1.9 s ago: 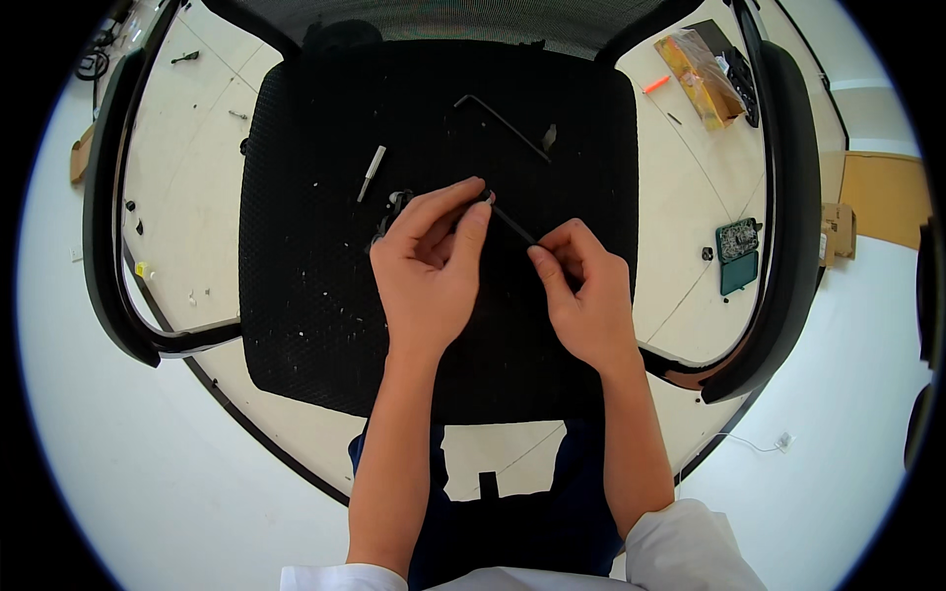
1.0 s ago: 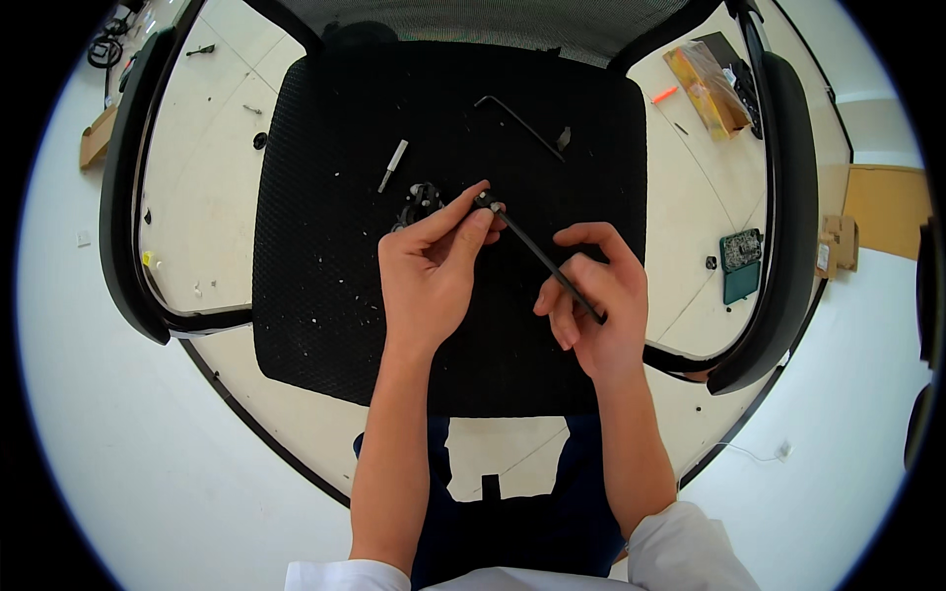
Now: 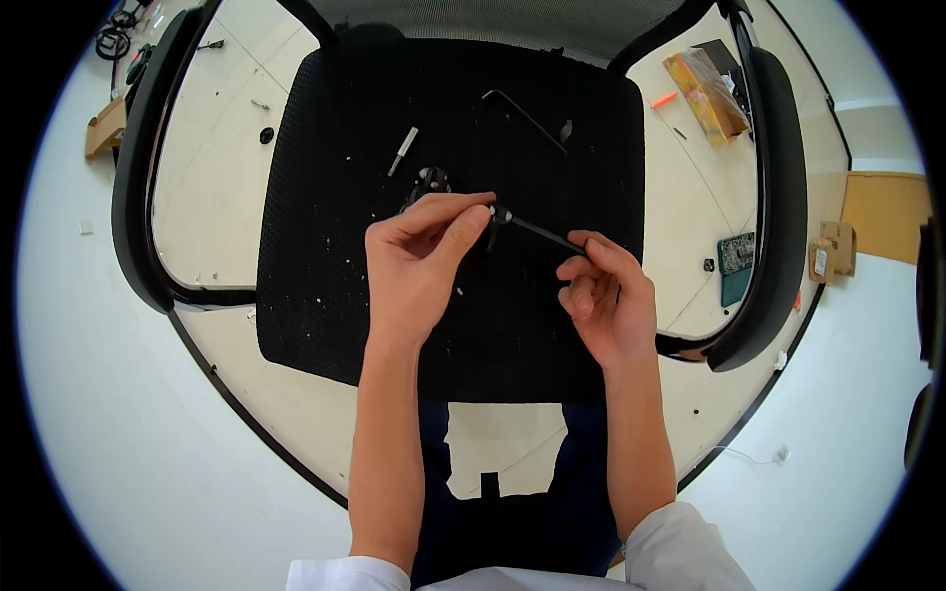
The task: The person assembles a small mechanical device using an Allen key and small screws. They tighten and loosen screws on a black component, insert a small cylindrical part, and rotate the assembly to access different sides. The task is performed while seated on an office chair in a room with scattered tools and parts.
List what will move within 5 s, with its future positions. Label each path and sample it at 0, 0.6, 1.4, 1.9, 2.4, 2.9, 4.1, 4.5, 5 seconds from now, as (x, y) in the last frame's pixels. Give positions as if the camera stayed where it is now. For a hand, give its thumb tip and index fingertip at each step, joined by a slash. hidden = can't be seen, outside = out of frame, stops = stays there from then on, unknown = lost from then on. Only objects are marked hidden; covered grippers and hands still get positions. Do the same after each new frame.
thick black Allen key: (559, 239) (571, 222) (548, 252) (551, 215) (550, 205) (557, 236) (518, 249) (495, 262) (496, 271)
small black lever arm with bolt: (498, 220) (495, 207) (489, 209) (471, 192) (492, 176) (487, 207) (457, 211) (441, 224) (441, 217)
left hand: (483, 213)/(485, 199) (490, 198)/(495, 184) (487, 218)/(487, 202) (463, 195)/(466, 184) (485, 188)/(483, 162) (495, 218)/(487, 180) (449, 202)/(475, 204) (413, 200)/(465, 236) (411, 206)/(465, 221)
right hand: (601, 242)/(572, 233) (640, 222)/(582, 226) (619, 220)/(585, 283) (605, 224)/(565, 212) (585, 208)/(559, 239) (593, 224)/(578, 278) (551, 277)/(559, 274) (534, 277)/(555, 309) (533, 303)/(544, 336)

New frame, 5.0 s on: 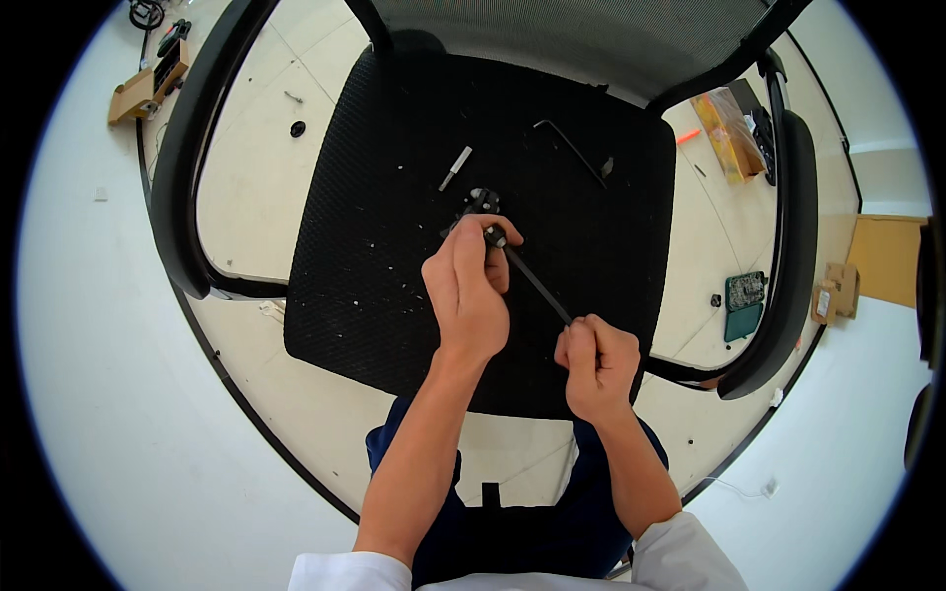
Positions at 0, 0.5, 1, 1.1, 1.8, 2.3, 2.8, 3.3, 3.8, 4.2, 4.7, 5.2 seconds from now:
thick black Allen key: (545, 293) (541, 287) (555, 217) stops
black brake caliper body: (477, 205) (477, 205) (477, 205) (477, 205) (491, 233) (534, 228) (551, 262) (548, 257) (567, 240) (572, 252) (564, 239) (560, 235)
small black lever arm with bolt: (494, 236) (490, 246) (565, 261) (548, 280) (546, 264) (562, 259) (569, 278) (561, 267) (581, 250) (585, 258) (574, 247) (574, 253)
left hand: (468, 222)/(514, 242) (466, 240)/(497, 234) (560, 271)/(563, 246) (562, 284)/(567, 259) (494, 244)/(472, 232) (499, 222)/(526, 242) (518, 248)/(547, 262) (520, 242)/(555, 258) (571, 244)/(563, 265) (578, 270)/(565, 253) (554, 264)/(557, 239) (549, 252)/(554, 233)
right hand: (567, 324)/(573, 355) (568, 316)/(575, 335) (580, 271)/(579, 259) (567, 270)/(561, 261) (559, 271)/(562, 252) (570, 267)/(576, 237) (580, 279)/(583, 250) (574, 273)/(582, 249) (578, 265)/(586, 233) (588, 274)/(596, 250) (574, 265)/(583, 245) (582, 276)/(595, 246)

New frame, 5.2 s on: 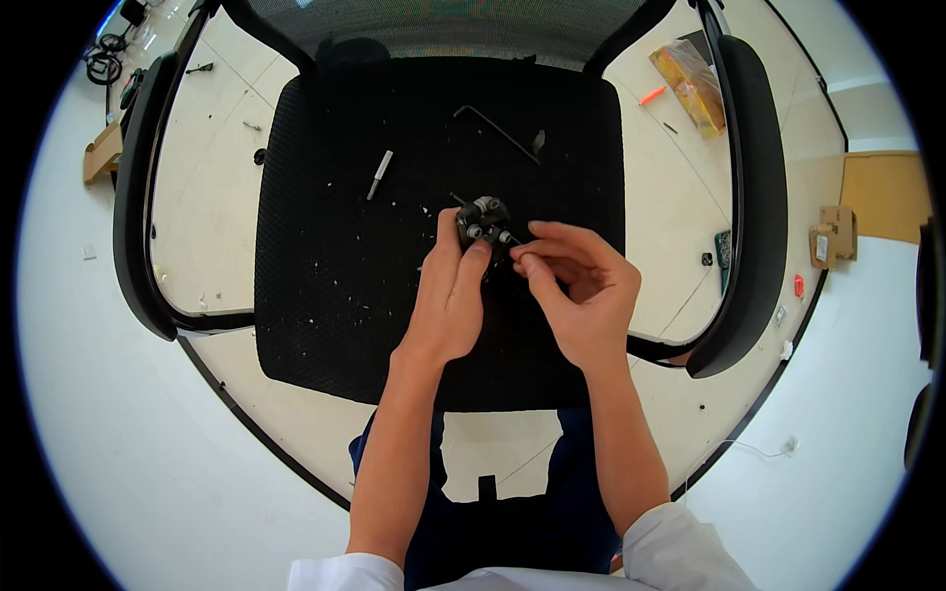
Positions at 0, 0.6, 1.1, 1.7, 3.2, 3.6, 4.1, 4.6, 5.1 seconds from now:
black brake caliper body: (482, 226) (442, 219) (471, 231) (464, 223) (479, 234) (475, 229) (481, 239) stops
small black lever arm with bolt: (504, 241) (548, 257) (512, 234) (506, 233) (505, 245) (488, 250) (492, 256) (506, 255) (505, 257)
left hand: (480, 244)/(489, 222) (449, 226)/(457, 210) (481, 242)/(490, 209) (484, 233)/(485, 203) (466, 193)/(502, 237) (456, 203)/(497, 242) (456, 201)/(502, 258) (472, 198)/(507, 256) (472, 199)/(496, 250)
right hand: (516, 264)/(527, 230) (536, 254)/(536, 240) (520, 242)/(523, 231) (507, 242)/(518, 235) (502, 262)/(501, 221) (497, 251)/(496, 241) (500, 248)/(496, 247) (524, 242)/(512, 227) (518, 246)/(514, 234)

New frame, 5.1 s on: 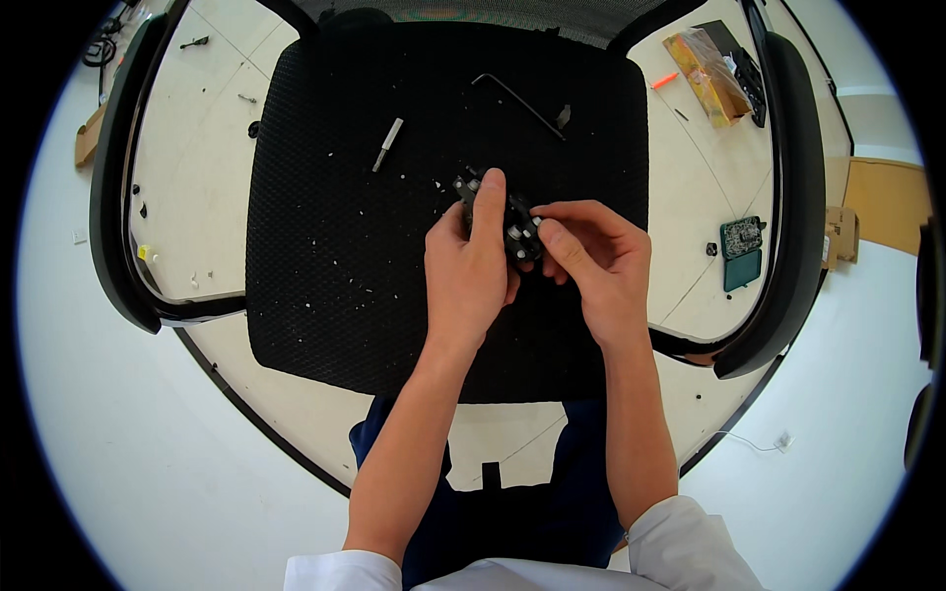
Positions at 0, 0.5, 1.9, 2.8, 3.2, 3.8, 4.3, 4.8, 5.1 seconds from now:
thick black Allen key: hidden hidden (535, 242) (509, 262) (492, 272) (545, 240) stops
black brake caliper body: (503, 217) (508, 216) (396, 194) (397, 192) (387, 194) (338, 202) (410, 193) (474, 207) (482, 217)
small black lever arm with bolt: (526, 239) (531, 237) (444, 223) hidden hidden (362, 217) (431, 219) (489, 229) (499, 238)
small silver screw: (434, 251) (434, 251) (434, 251) (434, 251) (434, 251) (434, 251) (473, 209) (495, 199) (505, 217)
left hand: (493, 173)/(515, 231) (498, 169)/(523, 228) (442, 160)/(420, 182) (446, 168)/(416, 177) (432, 174)/(401, 172) (315, 169)/(339, 185) (402, 186)/(426, 181) (468, 186)/(493, 205) (480, 194)/(502, 209)
right hand: (543, 228)/(537, 214) (547, 232)/(541, 201) (544, 250)/(545, 246) (511, 270)/(508, 258) (490, 280)/(483, 273) (464, 260)/(463, 235) (486, 212)/(481, 195) (507, 217)/(507, 200) (520, 229)/(519, 215)

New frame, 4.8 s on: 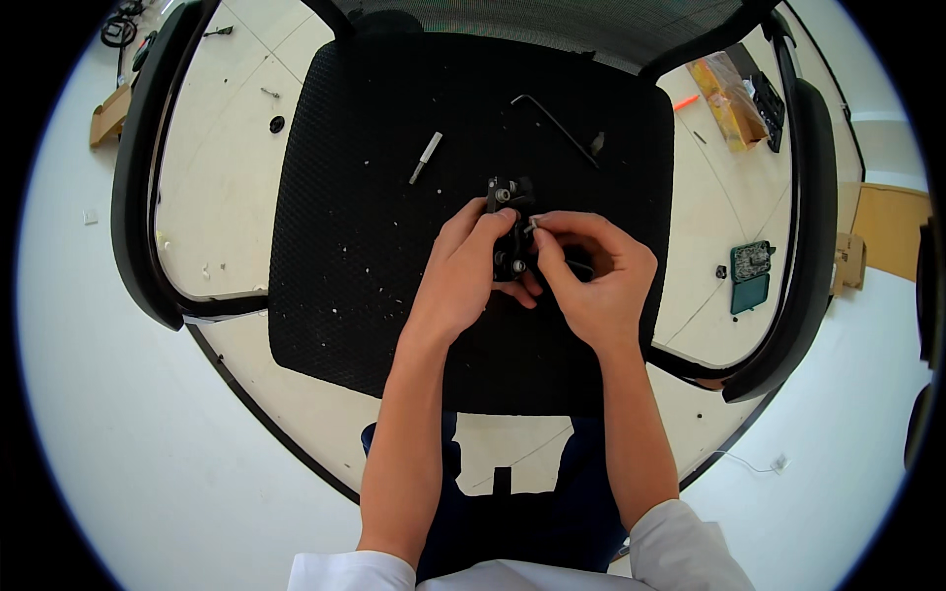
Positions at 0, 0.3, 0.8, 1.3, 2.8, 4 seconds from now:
thick black Allen key: (578, 264) (578, 264) hidden hidden hidden (556, 245)
black brake caliper body: (508, 226) (515, 236) (514, 220) (515, 202) (522, 204) (457, 213)
small black lever arm with bolt: (522, 248) (530, 257) (530, 250) (539, 234) (539, 239) (474, 241)
small silver screw: (534, 222) (542, 238) (542, 234) (551, 218) (551, 224) (487, 227)
left hand: (506, 205)/(526, 225) (516, 214)/(534, 228) (518, 204)/(529, 212) (532, 210)/(525, 176) (521, 197)/(531, 193) (450, 190)/(469, 195)
right hand: (541, 238)/(542, 222) (552, 250)/(553, 237) (554, 241)/(549, 223) (556, 228)/(555, 211) (557, 235)/(554, 217) (566, 259)/(567, 247)

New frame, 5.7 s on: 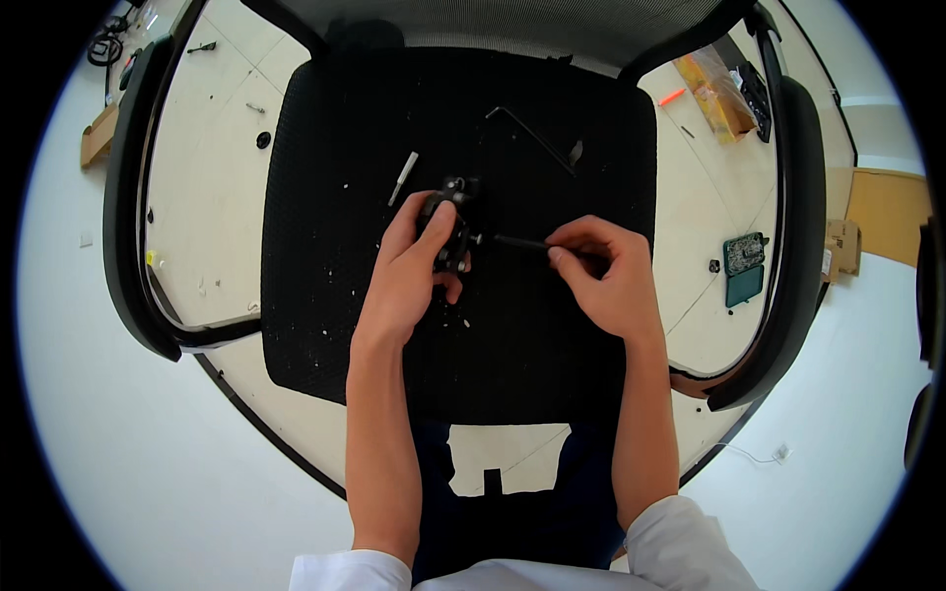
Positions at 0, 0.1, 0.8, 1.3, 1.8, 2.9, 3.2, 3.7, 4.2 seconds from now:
thick black Allen key: (547, 245) (561, 237) (526, 230) (526, 230) (526, 230) (526, 230) (526, 230) (526, 230) hidden
thin black Allen key: (537, 137) (537, 137) (541, 162) (600, 233) (584, 238) (583, 251) (591, 269) (590, 263) (574, 262)
black brake caliper body: (451, 220) (448, 218) (450, 222) (458, 230) (475, 218) (490, 231) (494, 237) (498, 241) (513, 247)
small black lever arm with bolt: (464, 250) (463, 248) (466, 251) (473, 258) (494, 246) (499, 260) (502, 266) (507, 270) hidden
small silver screw: (477, 238) (475, 234) (480, 236) (487, 243) (507, 231) (512, 245) (517, 250) (522, 255) hidden
left hand: (449, 195)/(463, 209) (444, 192)/(460, 205) (439, 194)/(463, 210) (440, 204)/(470, 217) (463, 190)/(490, 202) (470, 202)/(503, 216) (479, 206)/(508, 223) (490, 211)/(515, 229) (499, 236)/(507, 254)
right hand: (552, 253)/(551, 245) (566, 241)/(567, 233) (567, 198)/(567, 201) (536, 244)/(529, 231) (529, 240)/(522, 223) (530, 254)/(536, 241) (536, 255)/(533, 242) (531, 258)/(539, 266) (518, 272)/(526, 273)

